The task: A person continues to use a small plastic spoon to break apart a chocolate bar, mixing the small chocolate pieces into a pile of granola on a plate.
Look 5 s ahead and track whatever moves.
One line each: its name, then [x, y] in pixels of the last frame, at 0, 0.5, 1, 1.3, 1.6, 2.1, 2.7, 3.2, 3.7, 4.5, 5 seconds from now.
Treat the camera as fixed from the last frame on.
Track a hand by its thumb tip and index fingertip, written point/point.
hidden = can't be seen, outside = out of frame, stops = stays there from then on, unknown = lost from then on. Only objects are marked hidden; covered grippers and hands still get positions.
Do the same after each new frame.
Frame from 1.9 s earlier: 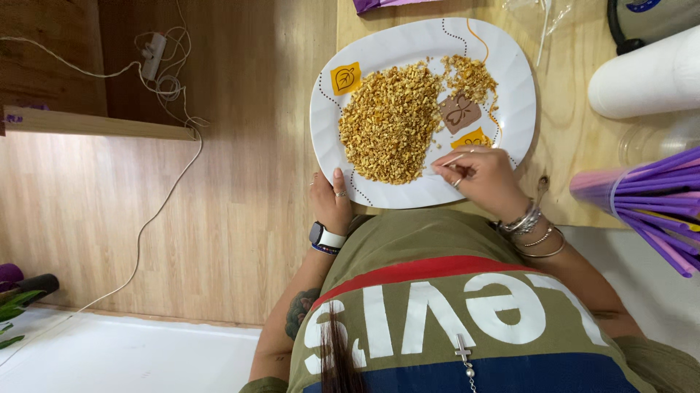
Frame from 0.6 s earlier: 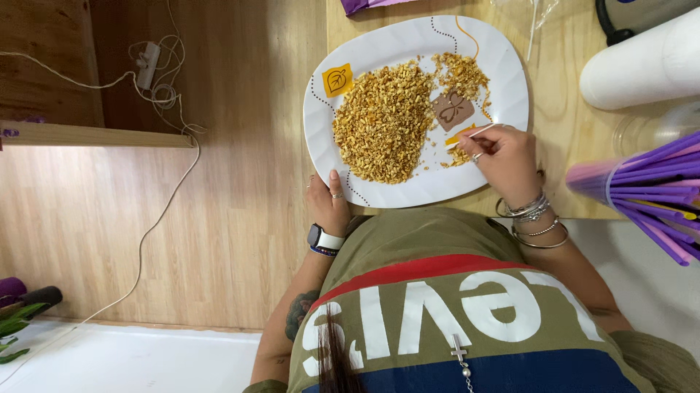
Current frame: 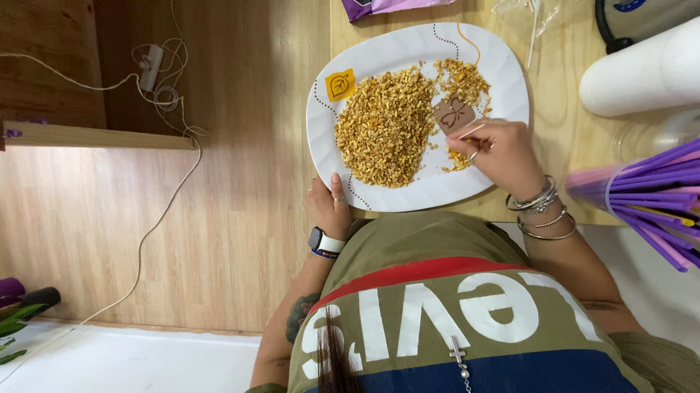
small white plastic spoon: [465, 134] [456, 121] [485, 96] [491, 102] [484, 92] [466, 100] [464, 76] [453, 60] [472, 108] [450, 105] [433, 89]
left hand: [336, 178]/[336, 185] [337, 178]/[337, 185] [336, 179]/[336, 185] [335, 180]/[335, 187] [335, 178]/[336, 185] [338, 176]/[337, 184] [334, 182]/[336, 179] [334, 182]/[337, 176] [325, 181]/[333, 178] [329, 184]/[331, 175] [329, 180]/[329, 172]
right hand: [447, 148]/[451, 145] [448, 132]/[446, 133] [473, 105]/[478, 102] [481, 112]/[482, 107] [473, 102]/[473, 99] [461, 107]/[461, 103] [457, 87]/[457, 84] [446, 70]/[444, 73] [460, 108]/[456, 101] [452, 125]/[457, 128] [444, 131]/[438, 110]

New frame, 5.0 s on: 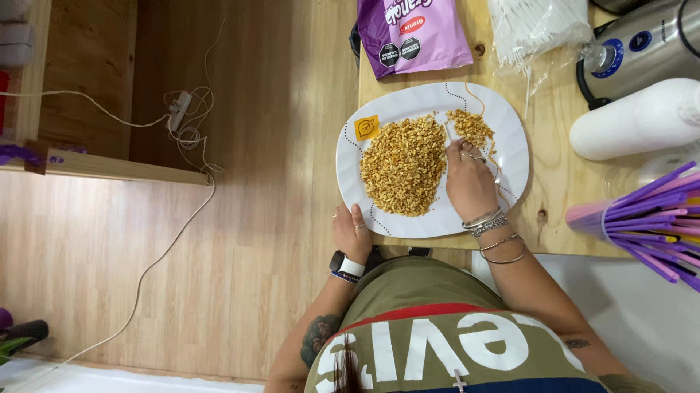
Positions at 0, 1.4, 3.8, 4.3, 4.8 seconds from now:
small white plastic spoon: [448, 134] [418, 131] [449, 169] [466, 141] [474, 114]
left hand: [355, 209]/[353, 203] [351, 211]/[354, 203] outside outside [312, 245]/[308, 225]
right hand: [458, 169]/[453, 151] [432, 171]/[423, 149] [458, 193]/[449, 174] [477, 161]/[467, 144] [462, 142]/[466, 120]

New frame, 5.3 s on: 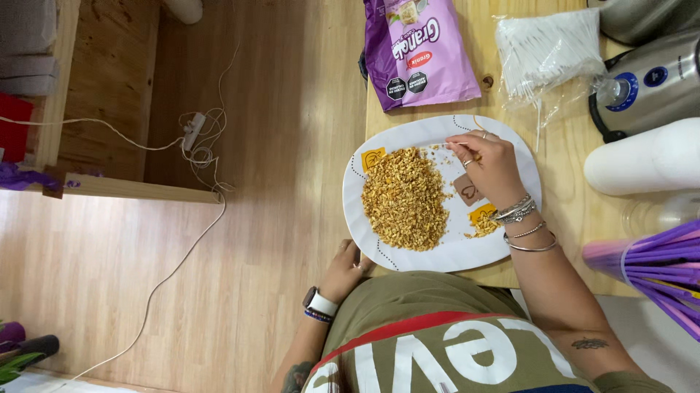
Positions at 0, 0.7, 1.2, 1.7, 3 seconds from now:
small white plastic spoon: [443, 145] [467, 158] [477, 166] [470, 175] [500, 200]
left hand: [380, 260]/[369, 252] [377, 258]/[375, 236] stops
right hand: [450, 147]/[448, 147] [478, 162]/[474, 160] [476, 168]/[473, 168] [479, 175]/[478, 175] [495, 201]/[494, 205]

